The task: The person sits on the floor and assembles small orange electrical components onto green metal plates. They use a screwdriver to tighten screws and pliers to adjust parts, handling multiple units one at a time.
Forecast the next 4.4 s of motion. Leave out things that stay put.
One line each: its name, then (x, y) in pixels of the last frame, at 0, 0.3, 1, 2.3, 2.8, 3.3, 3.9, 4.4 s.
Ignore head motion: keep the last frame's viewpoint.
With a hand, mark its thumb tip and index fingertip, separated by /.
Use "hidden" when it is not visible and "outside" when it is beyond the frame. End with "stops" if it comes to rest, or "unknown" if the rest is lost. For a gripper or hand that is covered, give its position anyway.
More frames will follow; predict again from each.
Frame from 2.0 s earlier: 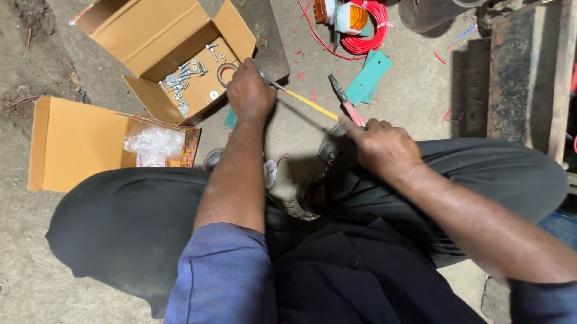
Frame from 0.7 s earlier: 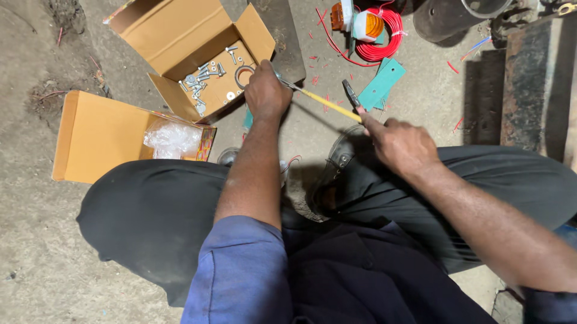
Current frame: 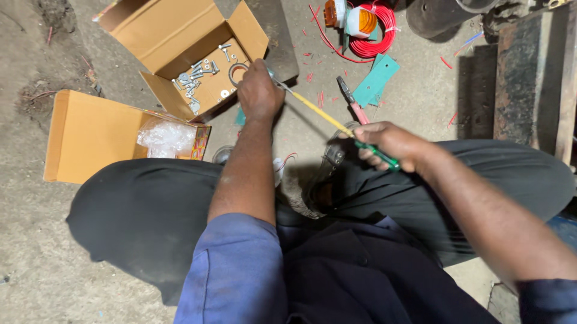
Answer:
yellow screwdriver with green handle: (341, 127) (341, 113) (338, 121) (358, 117) (426, 58) (367, 81) (326, 112) (333, 112)
orange light mounted on green plate: (274, 79) (273, 77) (272, 78) (278, 74) (339, 60) (327, 49) stops
orange light with white housing: hidden hidden hidden hidden (251, 120) (251, 120) (261, 118) (264, 118)
left hand: (274, 82)/(263, 69) (277, 81)/(263, 69) (277, 81)/(262, 69) (279, 84)/(262, 66) (349, 35)/(310, 29) (247, 81)/(241, 87) (248, 134)/(257, 121) (252, 118)/(253, 112)
right hand: (353, 132)/(350, 141) (358, 142)/(358, 125) (360, 138)/(368, 141) (362, 127)/(365, 141) (419, 94)/(428, 96) (378, 94)/(386, 107) (327, 135)/(338, 131) (351, 95)/(364, 98)

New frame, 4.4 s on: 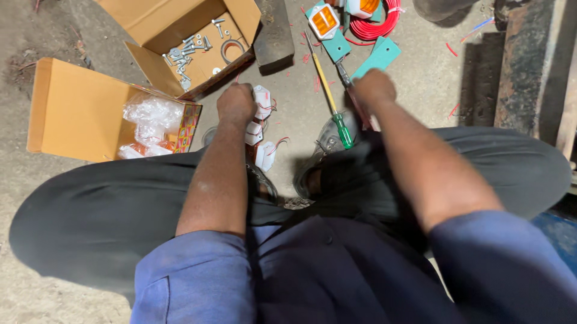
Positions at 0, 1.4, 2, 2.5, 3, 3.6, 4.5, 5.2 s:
orange light with white housing: (261, 102) (307, 57) (304, 78) (300, 67) (288, 43) (277, 38) (314, 76) (331, 82)
green plate with holes: (377, 59) outside (318, 33) (314, 34) (318, 30) (310, 31) (324, 68) (337, 56)
left hand: (249, 101)/(250, 95) (303, 61)/(298, 58) (307, 52)/(309, 57) (311, 41)/(302, 39) (317, 61)/(316, 49) (315, 54)/(311, 46) (318, 62)/(323, 62) (328, 51)/(344, 29)
right hand: (352, 81)/(365, 85) (353, 5)/outside (340, 62)/(335, 23) (339, 63)/(332, 18) (339, 59)/(336, 20) (333, 66)/(332, 18) (335, 55)/(336, 59) (373, 16)/(369, 20)

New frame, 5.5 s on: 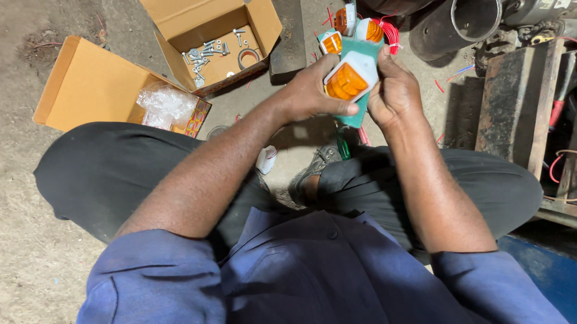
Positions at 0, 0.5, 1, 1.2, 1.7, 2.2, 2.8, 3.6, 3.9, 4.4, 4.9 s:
orange light with white housing: (350, 79) (328, 51) (316, 35) (308, 27) (318, 41) (314, 37) (336, 64) (341, 60) (342, 60) stops
green plate with holes: (355, 90) (330, 76) (318, 66) (314, 60) (317, 69) (313, 67) (327, 86) stops
left hand: (356, 111)/(353, 62) (332, 55)/(340, 46) (312, 32)/(327, 29) (300, 20)/(317, 18) (317, 39)/(329, 36) (315, 35)/(323, 29) (344, 69)/(339, 47) (348, 71)/(348, 46) (347, 69)/(344, 44) (346, 69)/(342, 40) (350, 72)/(344, 42)
right hand: (388, 48)/(370, 44) (348, 67)/(346, 69) (347, 72)/(345, 82) (346, 83)/(344, 89) (339, 72)/(332, 67) (356, 60)/(358, 47) (320, 95)/(359, 34) (323, 94)/(362, 24) (325, 92)/(362, 30) (322, 91)/(375, 17) (322, 88)/(364, 31)

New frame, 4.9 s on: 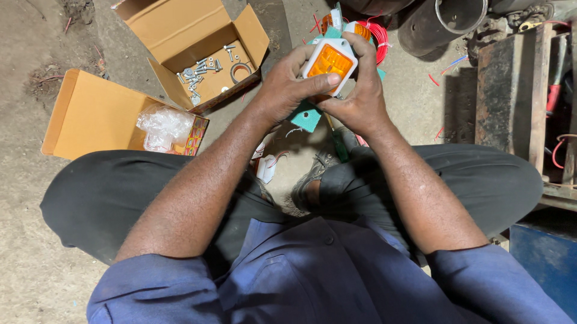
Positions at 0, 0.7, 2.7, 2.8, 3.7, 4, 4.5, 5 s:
orange light with white housing: (330, 66) (334, 65) outside outside outside outside outside outside
green plate with holes: (316, 95) (318, 95) (90, 2) (83, 4) outside outside (37, 7) (35, 5)
left hand: (336, 80)/(330, 51) (337, 80)/(333, 49) (33, 15)/outside (19, 23)/(43, 4) outside outside outside outside

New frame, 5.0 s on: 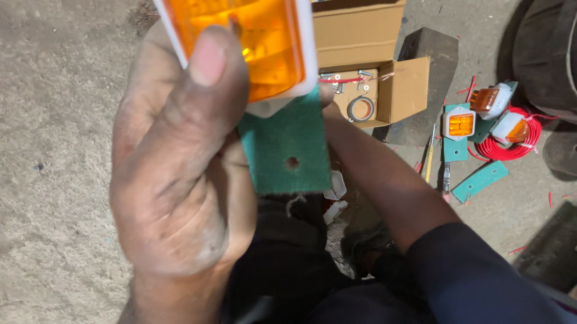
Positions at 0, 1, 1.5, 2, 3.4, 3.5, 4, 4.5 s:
orange light with white housing: (243, 38) (310, 77) (385, 127) (364, 129) (368, 123) stops
green plate with holes: (284, 131) (310, 152) (356, 157) (347, 143) (350, 138) stops
pliers with pink handles: (446, 189) (446, 189) (446, 189) (446, 189) (446, 189) (446, 189) (446, 189) (436, 179)
left hand: (211, 95)/(237, 34) (306, 94)/(296, 49) (389, 147)/(381, 111) (364, 138)/(361, 127) (370, 128)/(369, 117) stops
right hand: (274, 104)/(278, 97) (416, 92)/(418, 94) (442, 104)/(440, 106) (412, 133)/(417, 128) (388, 119)/(390, 108) (393, 119)/(396, 109) (371, 166)/(373, 159) (418, 176)/(444, 178)

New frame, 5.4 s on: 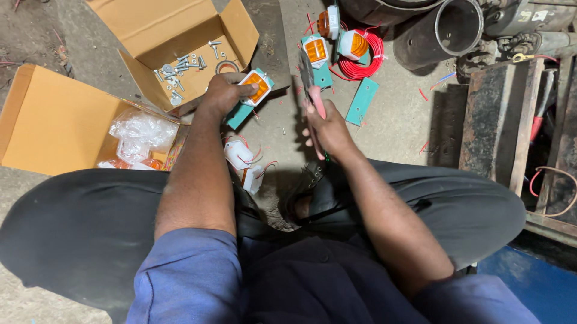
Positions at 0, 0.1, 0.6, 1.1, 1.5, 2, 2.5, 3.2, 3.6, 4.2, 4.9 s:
pliers with pink handles: (314, 93) (305, 86) (301, 79) (303, 74) (292, 87) (286, 94) (290, 90) (298, 86) (311, 75) (291, 90) (302, 79)
right hand: (308, 107)/(307, 109) (304, 102)/(302, 101) (304, 92)/(304, 93) (306, 86)/(304, 81) (294, 93)/(294, 86) (292, 92)/(284, 101) (297, 87)/(286, 98) (301, 92)/(301, 85) (306, 88)/(303, 83) (293, 95)/(299, 89) (308, 79)/(299, 90)

